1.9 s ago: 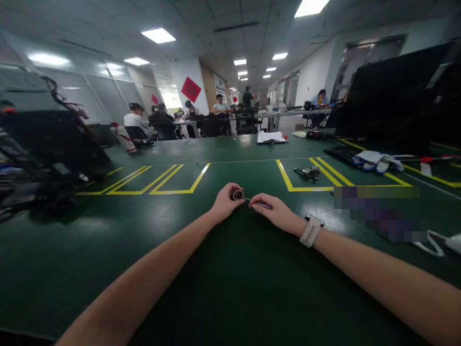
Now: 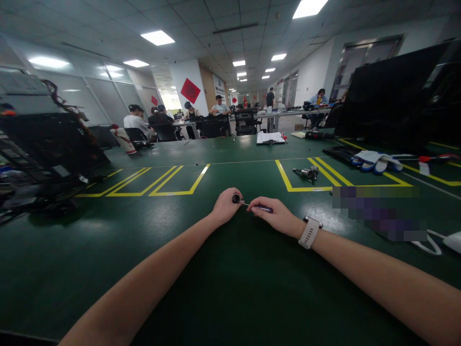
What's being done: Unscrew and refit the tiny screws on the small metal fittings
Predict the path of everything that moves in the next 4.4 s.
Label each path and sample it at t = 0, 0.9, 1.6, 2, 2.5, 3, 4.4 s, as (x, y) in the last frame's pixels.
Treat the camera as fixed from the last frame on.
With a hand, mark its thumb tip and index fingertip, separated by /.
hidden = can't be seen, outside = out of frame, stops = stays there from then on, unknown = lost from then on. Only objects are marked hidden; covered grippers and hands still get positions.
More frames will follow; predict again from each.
right hand: (253, 209)/(248, 211) (255, 208)/(250, 212) (254, 210)/(249, 213) (255, 207)/(250, 210) (254, 209)/(249, 211) (256, 206)/(250, 209) (254, 204)/(257, 204)

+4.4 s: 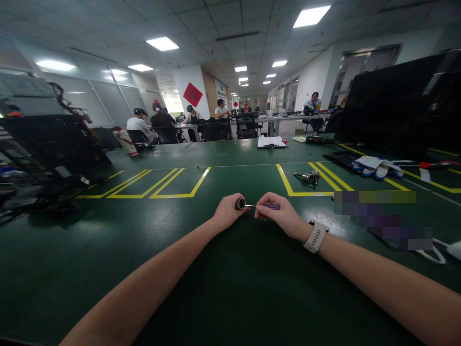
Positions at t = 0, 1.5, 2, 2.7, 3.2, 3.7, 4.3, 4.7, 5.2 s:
right hand: (256, 208)/(259, 209) (265, 199)/(263, 207) (262, 200)/(261, 209) stops

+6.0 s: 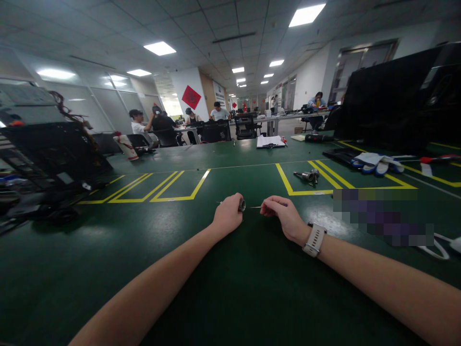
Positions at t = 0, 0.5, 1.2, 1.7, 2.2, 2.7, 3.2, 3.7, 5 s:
right hand: (264, 201)/(263, 209) (261, 204)/(258, 209) (252, 214)/(249, 218) (255, 210)/(251, 215) (253, 213)/(251, 218) (259, 206)/(256, 213) (258, 207)/(255, 212) (256, 211)/(252, 217) (255, 213)/(254, 219)

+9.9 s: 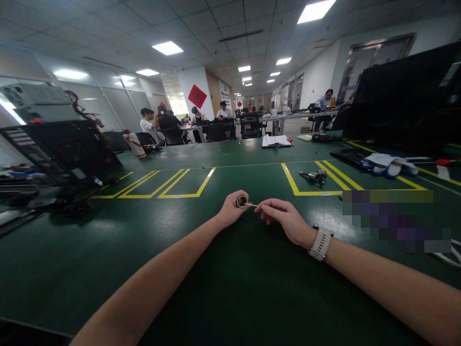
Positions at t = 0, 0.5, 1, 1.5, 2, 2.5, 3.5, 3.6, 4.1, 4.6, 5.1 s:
left hand: (253, 206)/(247, 205) (249, 205)/(246, 205) (248, 206)/(247, 206) (245, 206)/(248, 206) (242, 207)/(248, 208) (242, 207)/(248, 208) (246, 204)/(244, 198) (247, 204)/(244, 198) (249, 202)/(245, 198) (251, 207)/(249, 206) (251, 206)/(248, 206)

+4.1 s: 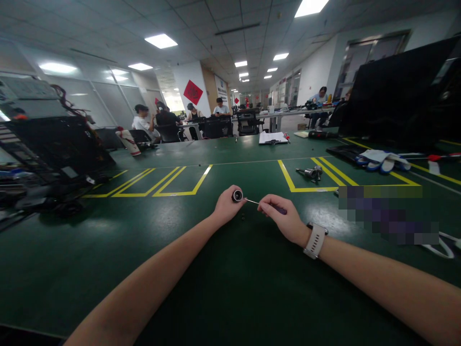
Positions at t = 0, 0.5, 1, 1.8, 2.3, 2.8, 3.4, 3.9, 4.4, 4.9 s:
left hand: (245, 200)/(241, 196) (247, 204)/(245, 204) stops

